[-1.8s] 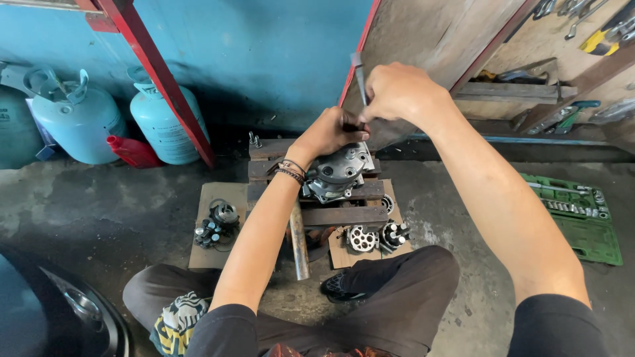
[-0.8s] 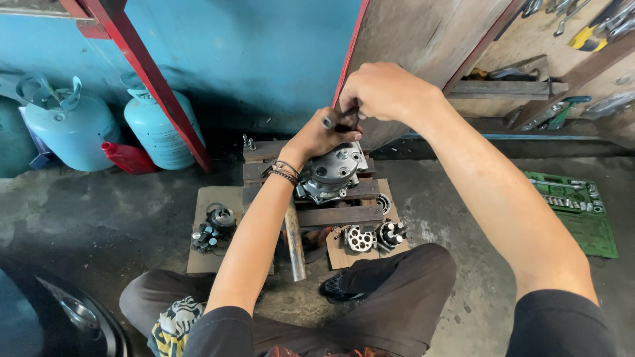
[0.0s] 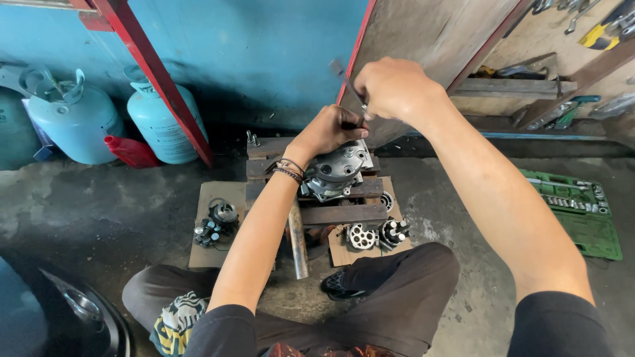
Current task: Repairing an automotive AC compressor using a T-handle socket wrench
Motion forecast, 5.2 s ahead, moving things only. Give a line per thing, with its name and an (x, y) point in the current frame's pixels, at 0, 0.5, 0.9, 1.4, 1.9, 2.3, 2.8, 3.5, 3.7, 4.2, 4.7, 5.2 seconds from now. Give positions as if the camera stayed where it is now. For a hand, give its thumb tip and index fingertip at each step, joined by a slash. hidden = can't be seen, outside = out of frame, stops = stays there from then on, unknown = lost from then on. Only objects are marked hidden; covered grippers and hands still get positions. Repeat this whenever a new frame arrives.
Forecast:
left hand: (363, 136)/(359, 136) (363, 135)/(363, 133) (363, 136)/(364, 134) (364, 133)/(361, 131) (361, 133)/(352, 136) (363, 134)/(355, 137) (365, 137)/(361, 133) (364, 136)/(361, 133) (364, 135)/(358, 133) (364, 135)/(340, 130) (366, 136)/(364, 131) (368, 137)/(360, 133)
right hand: (375, 115)/(369, 104) (353, 80)/(383, 83) (377, 106)/(374, 103) (342, 86)/(393, 91) (374, 103)/(365, 112) (349, 95)/(395, 96) (378, 102)/(364, 109) (368, 114)/(381, 106) (375, 99)/(364, 104) (351, 94)/(396, 101) (364, 114)/(361, 108) (349, 95)/(386, 105)

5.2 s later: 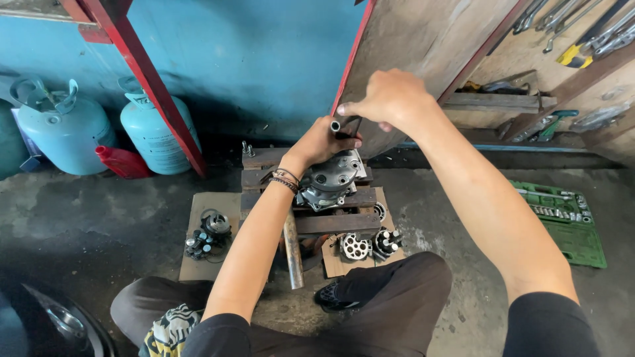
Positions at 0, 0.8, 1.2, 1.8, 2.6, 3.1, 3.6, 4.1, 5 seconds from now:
Y-shaped metal socket wrench: (355, 118) (363, 114) (362, 105) (362, 113) (363, 113) (373, 112) (359, 111) (360, 111) (361, 118)
right hand: (344, 108)/(379, 117) (363, 88)/(381, 93) (369, 119)/(379, 109) (364, 104)/(368, 89) (384, 104)/(364, 112) (365, 127)/(380, 80) (354, 111)/(354, 102) (355, 117)/(354, 96) (363, 113)/(355, 110)

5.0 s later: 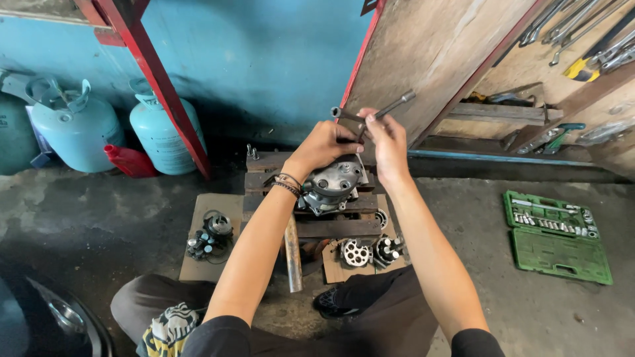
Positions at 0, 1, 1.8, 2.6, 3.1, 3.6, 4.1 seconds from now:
left hand: (358, 153)/(358, 146) (356, 149)/(357, 140) (360, 148)/(357, 139) (357, 146)/(358, 139) (360, 148)/(356, 138) stops
right hand: (367, 115)/(360, 112) (371, 106)/(360, 98) (369, 114)/(362, 92) (373, 96)/(353, 99) (365, 109)/(356, 109) (379, 100)/(360, 103) (355, 119)/(362, 105)

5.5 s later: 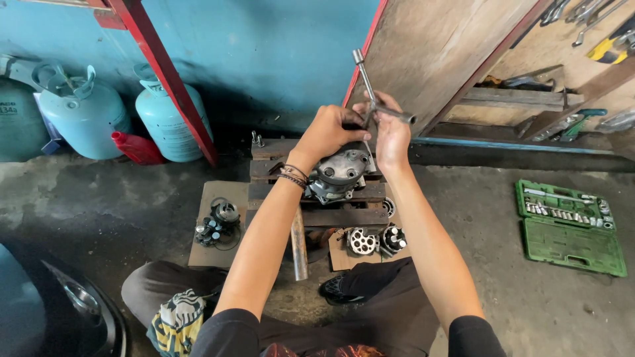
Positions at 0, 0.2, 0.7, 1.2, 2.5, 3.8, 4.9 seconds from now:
right hand: (379, 109)/(368, 91) (367, 108)/(375, 93) (386, 94)/(366, 100) (373, 104)/(372, 96) (378, 99)/(357, 101) (381, 101)/(367, 104) (390, 106)/(369, 92)

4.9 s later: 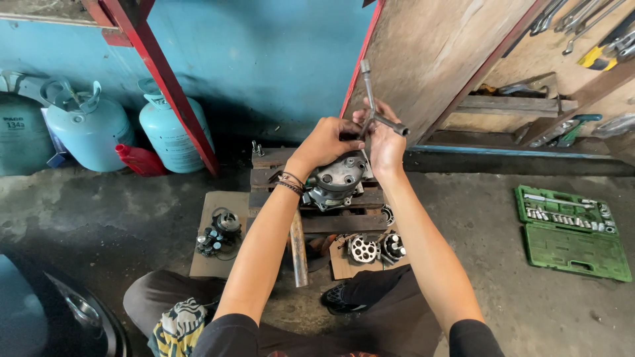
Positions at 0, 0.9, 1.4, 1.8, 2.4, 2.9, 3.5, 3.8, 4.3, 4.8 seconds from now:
right hand: (388, 111)/(367, 98) (368, 119)/(367, 100) (383, 101)/(364, 110) (365, 116)/(370, 96) (379, 106)/(362, 100) (377, 102)/(361, 106) (365, 110)/(364, 103) (373, 109)/(358, 107) (369, 110)/(370, 106) (355, 117)/(368, 100)

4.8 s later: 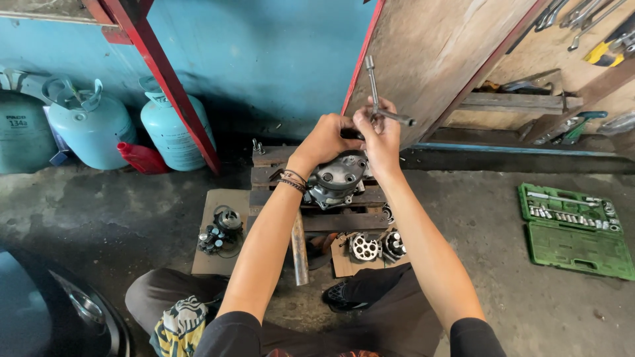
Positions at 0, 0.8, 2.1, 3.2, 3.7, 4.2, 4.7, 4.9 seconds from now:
Y-shaped metal socket wrench: (376, 110) (366, 113) (431, 104) (399, 177) (391, 179) (385, 180) stops
dark metal bolt: hidden hidden (355, 130) (232, 113) (235, 149) (241, 151) stops
left hand: (362, 148)/(363, 135) (366, 147)/(355, 137) (358, 124)/(357, 114) (233, 115)/(237, 113) (244, 150)/(245, 145) (250, 152)/(248, 144) (252, 155)/(247, 146) (253, 156)/(246, 146)
right hand: (356, 115)/(369, 98) (362, 116)/(371, 93) (433, 99)/(426, 81) (402, 173)/(392, 163) (393, 174)/(386, 167) (387, 176)/(379, 169) stops

